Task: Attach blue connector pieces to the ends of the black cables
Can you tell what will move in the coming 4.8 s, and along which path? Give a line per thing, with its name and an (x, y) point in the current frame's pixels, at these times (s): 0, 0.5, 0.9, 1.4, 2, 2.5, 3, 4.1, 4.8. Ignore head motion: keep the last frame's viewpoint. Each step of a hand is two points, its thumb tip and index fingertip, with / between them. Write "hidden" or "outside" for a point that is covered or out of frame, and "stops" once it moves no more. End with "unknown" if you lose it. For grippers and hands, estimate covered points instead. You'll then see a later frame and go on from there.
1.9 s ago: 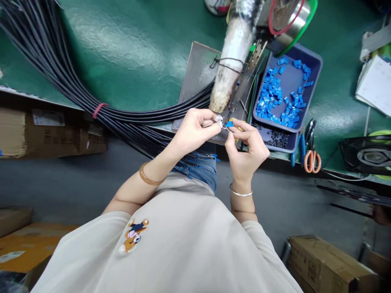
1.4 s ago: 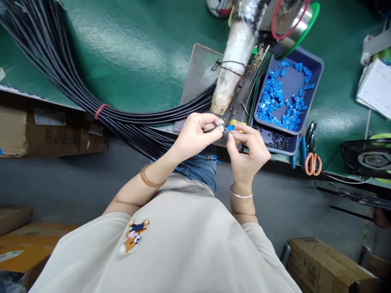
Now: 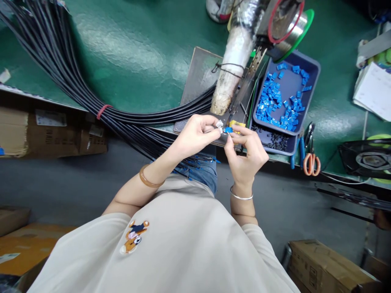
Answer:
black cable: (209, 132) (209, 140) (208, 137) (209, 132) (209, 134) (196, 167) hidden hidden hidden
blue connector piece: (229, 130) (229, 142) (229, 136) (229, 130) (229, 134) (212, 162) hidden hidden hidden
black cable: hidden hidden hidden hidden hidden hidden (199, 108) (188, 126) (211, 151)
thin silver solder wire: hidden hidden hidden hidden hidden (255, 135) hidden (276, 100) (258, 114)
left hand: (222, 133)/(219, 137) (223, 145)/(219, 147) (225, 139)/(220, 143) (228, 133)/(220, 136) (226, 134)/(222, 139) (206, 168)/(208, 168) (194, 116)/(198, 119) (186, 129)/(190, 128) (220, 156)/(218, 154)
right hand: (230, 138)/(230, 144) (232, 144)/(232, 148) (236, 140)/(237, 143) (229, 136)/(229, 138) (229, 140)/(228, 143) (282, 148)/(280, 153) unknown

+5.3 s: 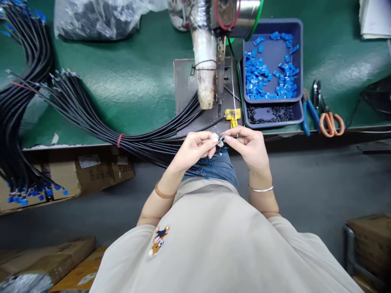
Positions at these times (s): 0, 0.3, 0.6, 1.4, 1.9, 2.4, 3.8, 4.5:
black cable: (211, 144) (208, 144) (207, 147) (205, 140) (207, 144) (201, 142) (210, 143) (209, 148)
left hand: (223, 140)/(216, 149) (218, 141)/(213, 150) (219, 144)/(212, 152) (217, 139)/(214, 137) (220, 143)/(219, 144) (217, 141)/(218, 140) (224, 141)/(223, 144) (223, 147)/(219, 140)
right hand: (224, 138)/(223, 135) (220, 140)/(219, 137) (220, 140)/(220, 139) (223, 137)/(222, 140) (225, 139)/(225, 141) (225, 137)/(225, 139) (226, 135)/(226, 139) (223, 139)/(226, 143)

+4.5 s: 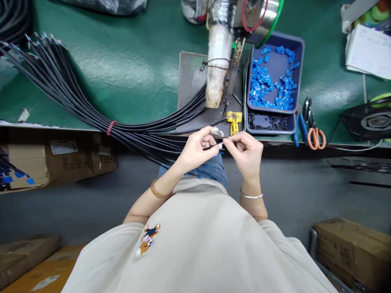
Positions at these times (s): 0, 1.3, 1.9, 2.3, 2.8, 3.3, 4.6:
black cable: (209, 147) (223, 170) (199, 136) (208, 135) (211, 133) (211, 136) (208, 140)
blue connector piece: hidden hidden hidden hidden (232, 132) (230, 133) (224, 130)
thin silver solder wire: (246, 104) (263, 124) (278, 74) (285, 77) hidden hidden hidden
left hand: (223, 148)/(220, 140) (224, 170)/(216, 175) (207, 137)/(208, 136) (219, 135)/(215, 135) (227, 136)/(219, 137) (227, 141)/(219, 141) (223, 143)/(219, 142)
right hand: (225, 140)/(226, 145) (268, 141)/(272, 131) (267, 88)/(271, 90) (280, 94)/(282, 94) (237, 136)/(236, 137) (235, 135)/(235, 139) (225, 142)/(223, 140)

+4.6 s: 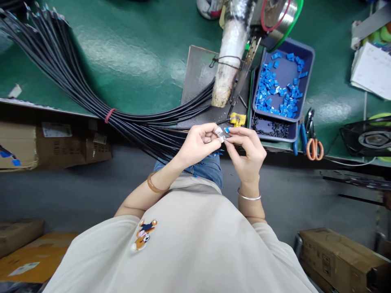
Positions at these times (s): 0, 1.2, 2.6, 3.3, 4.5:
black cable: (210, 139) (209, 135) (212, 129) (212, 124) (210, 122)
blue connector piece: (227, 130) (228, 136) (228, 127) (230, 120) (228, 120)
left hand: (224, 144)/(220, 142) (226, 138)/(220, 138) (225, 132)/(222, 134) (225, 126)/(224, 128) (224, 125)/(223, 127)
right hand: (227, 143)/(225, 141) (235, 142)/(235, 142) (232, 138)/(231, 141) (233, 132)/(233, 137) (232, 131)/(233, 135)

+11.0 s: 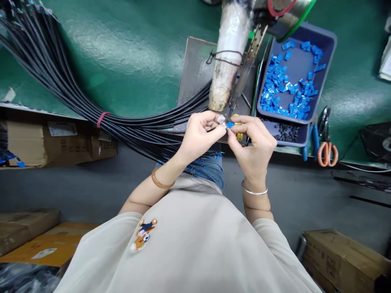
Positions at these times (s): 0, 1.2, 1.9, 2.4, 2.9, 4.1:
black cable: (211, 128) (219, 173) (203, 152) (211, 149) (208, 147) (208, 131)
blue connector piece: (230, 125) (232, 179) (225, 150) (230, 143) (230, 144) (228, 125)
thin silver solder wire: hidden (265, 139) hidden hidden hidden (231, 132)
left hand: (225, 129)/(224, 130) (214, 173)/(213, 181) (217, 155)/(214, 158) (219, 151)/(219, 153) (223, 148)/(221, 153) (222, 127)/(219, 135)
right hand: (232, 131)/(230, 135) (275, 153)/(279, 158) (232, 148)/(235, 151) (226, 149)/(227, 151) (238, 139)/(237, 143) (232, 139)/(233, 141)

